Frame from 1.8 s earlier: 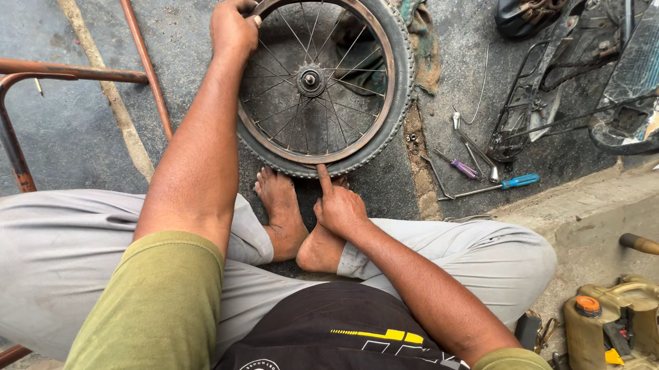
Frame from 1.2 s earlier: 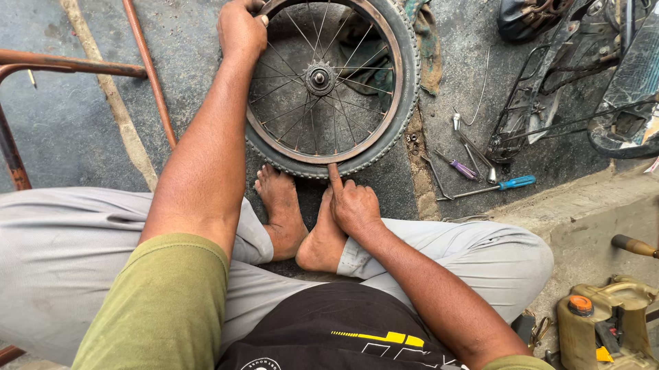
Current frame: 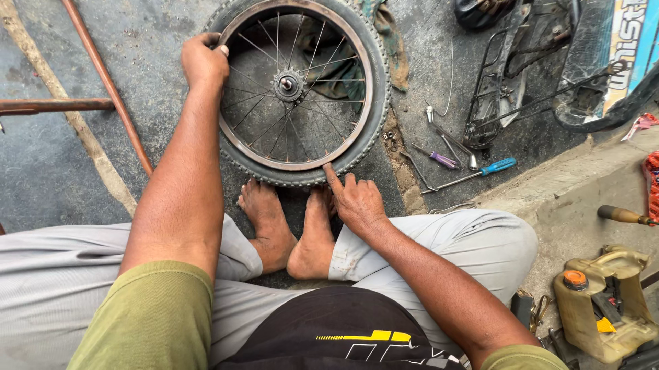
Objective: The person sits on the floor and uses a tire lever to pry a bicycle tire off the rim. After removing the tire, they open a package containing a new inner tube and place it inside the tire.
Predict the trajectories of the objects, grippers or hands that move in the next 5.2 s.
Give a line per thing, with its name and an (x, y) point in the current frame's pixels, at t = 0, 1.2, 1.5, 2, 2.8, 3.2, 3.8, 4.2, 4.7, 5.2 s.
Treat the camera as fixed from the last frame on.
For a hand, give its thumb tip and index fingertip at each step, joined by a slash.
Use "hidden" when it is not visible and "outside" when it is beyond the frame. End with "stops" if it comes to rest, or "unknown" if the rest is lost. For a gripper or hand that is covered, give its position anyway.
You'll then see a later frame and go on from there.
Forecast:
small bicycle wheel with knobby tire: (291, 87) (292, 85) (306, 89) (424, 105) (417, 160) (416, 159) (379, 138) (367, 131) (378, 148) (375, 149)
left hand: (225, 49)/(218, 36) (228, 52)/(216, 35) (242, 41)/(235, 28) (414, 117)/(428, 107) (396, 185)/(404, 177) (400, 187)/(404, 166) (383, 175)/(406, 160) (349, 161)/(357, 145) (359, 173)/(361, 164) (369, 169)/(368, 165)
right hand: (335, 195)/(327, 163) (353, 159)/(346, 149) (385, 108)/(391, 90) (466, 128)/(484, 122) (447, 187)/(459, 184) (448, 185)/(461, 180) (410, 183)/(424, 168) (417, 162)/(427, 156) (421, 185)/(435, 179) (425, 199)/(433, 193)

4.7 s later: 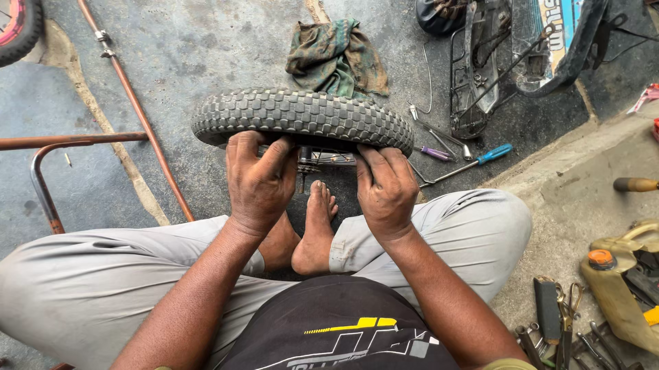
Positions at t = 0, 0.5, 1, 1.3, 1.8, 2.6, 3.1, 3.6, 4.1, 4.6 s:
small bicycle wheel with knobby tire: (304, 128) (294, 126) (282, 123) (285, 121) (298, 119) (299, 130) (299, 132) (314, 138) stops
metal tire lever: (442, 142) (442, 142) (442, 142) (442, 142) (442, 142) (424, 136) (435, 118) (408, 123) (400, 119) (393, 119)
left hand: (295, 152)/(289, 141) (301, 147)/(291, 139) (301, 149)/(294, 139) (304, 149)/(296, 138) (316, 151)/(316, 129) (275, 140)/(266, 108) (288, 145)/(275, 109) (291, 153)/(296, 104) (288, 163)/(295, 115) (289, 164)/(296, 115)
right hand: (357, 159)/(363, 148) (354, 165)/(352, 156) (339, 153)/(330, 143) (334, 151)/(335, 142) (365, 132)/(355, 131) (438, 143)/(440, 138) (441, 126)/(439, 117) (420, 129)/(421, 121) (412, 119)/(412, 109) (408, 117)/(408, 106)

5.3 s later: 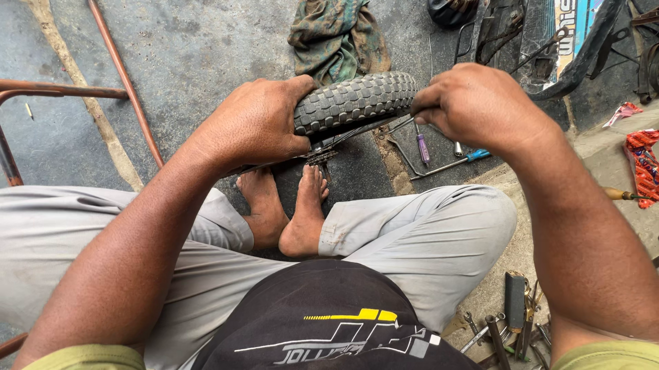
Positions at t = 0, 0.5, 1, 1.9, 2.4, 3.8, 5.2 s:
small bicycle wheel with knobby tire: (322, 121) (323, 121) (323, 124) (325, 128) (321, 128) (318, 123) (255, 169)
metal tire lever: (404, 122) (411, 114) (413, 110) (410, 124) (396, 131) (422, 105) (295, 192)
left hand: (298, 144)/(309, 93) (295, 143)/(310, 95) (295, 148)/(307, 100) (304, 150)/(315, 102) (296, 144)/(309, 92) (309, 118)/(312, 69) (264, 156)/(221, 129)
right hand: (424, 119)/(422, 106) (432, 110)/(430, 98) (435, 105)/(435, 92) (428, 120)/(424, 109) (411, 138)/(417, 132) (444, 102)/(450, 89) (284, 197)/(284, 183)

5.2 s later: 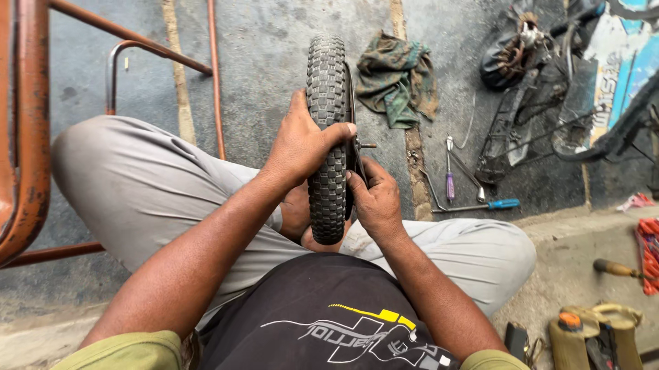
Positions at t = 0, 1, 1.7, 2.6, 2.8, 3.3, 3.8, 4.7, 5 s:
small bicycle wheel with knobby tire: (332, 142) (365, 149) (365, 150) (368, 153) (369, 151) (367, 148) (360, 139) (349, 149) (348, 153)
metal tire lever: (360, 170) hidden hidden hidden hidden (412, 125) (396, 160) (367, 218) (364, 222)
left hand: (349, 129)/(313, 102) (380, 159)/(343, 108) (382, 164)/(350, 114) (386, 164)/(354, 118) (384, 161)/(353, 113) (378, 154)/(350, 110) (368, 143)/(339, 98) (359, 137)/(336, 100) (363, 138)/(338, 103)
right hand: (348, 173)/(348, 162) (436, 138)/(444, 138) (411, 126)/(427, 122) (393, 127)/(399, 113) (427, 117)/(432, 120) (424, 128)/(424, 119) (417, 180)/(413, 171) (376, 238)/(381, 229) (377, 245)/(376, 229)

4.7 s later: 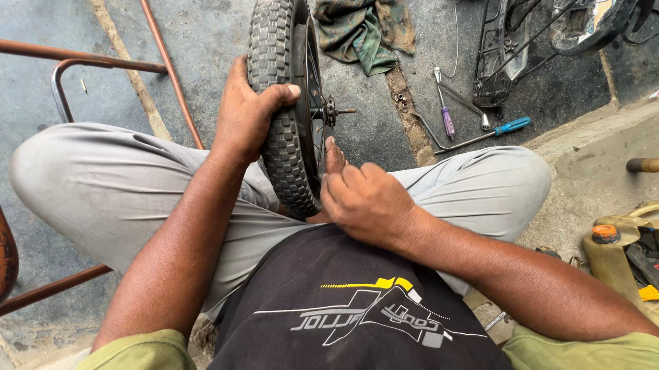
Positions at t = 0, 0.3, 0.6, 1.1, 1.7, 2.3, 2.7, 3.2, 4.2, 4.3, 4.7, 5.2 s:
small bicycle wheel with knobby tire: (288, 108) (288, 113) (292, 115) (298, 109) (302, 84) (290, 104) (289, 101) (292, 96) (300, 74) (300, 77) (296, 81) (328, 68)
metal tire lever: (323, 177) (321, 181) (322, 142) (324, 65) (341, 99) (306, 153) (322, 74) (351, 16) (335, 81) (330, 87) (340, 91) (366, 107)
left hand: (290, 91)/(263, 59) (294, 92)/(265, 61) (297, 92)/(267, 60) (308, 101)/(276, 72) (320, 140)/(268, 104) (297, 109)/(269, 88) (294, 105)/(273, 88) (295, 87)/(257, 59) (332, 128)/(262, 76) (315, 130)/(265, 84) (302, 138)/(258, 93) (344, 86)/(305, 39)
right hand: (336, 195)/(341, 184) (339, 202)/(335, 186) (341, 186)/(338, 175) (339, 63)/(346, 56) (348, 133)/(348, 123) (335, 176)/(320, 153) (328, 76)/(346, 78) (364, 17)/(367, 7) (318, 97)/(317, 90) (312, 106)/(316, 95) (328, 102)/(340, 81) (392, 123)/(388, 111)

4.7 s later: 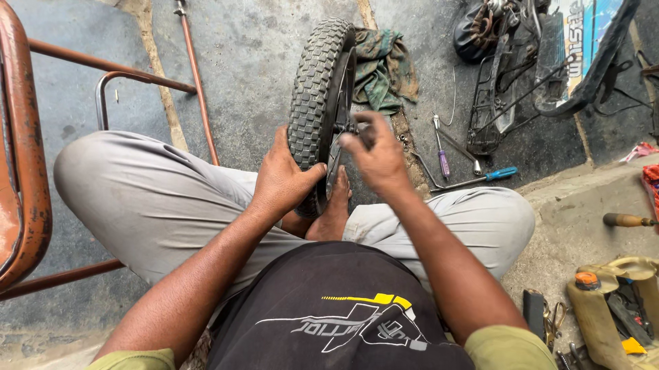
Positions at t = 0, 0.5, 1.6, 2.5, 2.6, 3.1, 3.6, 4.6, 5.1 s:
small bicycle wheel with knobby tire: (322, 118) (350, 111) (324, 100) (329, 112) (329, 106) (321, 98) (320, 103) (389, 71) (382, 85)
metal tire lever: (357, 131) (382, 145) (374, 143) (360, 138) (367, 139) (368, 145) (362, 135) (439, 81) (426, 38)
left hand: (322, 166)/(288, 124) (362, 126)/(333, 87) (300, 92)/(297, 90) (329, 117)/(313, 110) (329, 112)/(313, 104) (333, 118)/(318, 110) (332, 119)/(310, 110) (381, 88)/(370, 27) (360, 99)/(365, 45)
right hand: (346, 139)/(358, 123) (403, 159)/(400, 149) (384, 170)/(389, 148) (373, 168)/(372, 144) (378, 167)/(378, 143) (378, 172)/(374, 148) (373, 161)/(367, 140) (468, 89)/(460, 80) (446, 53)/(442, 54)

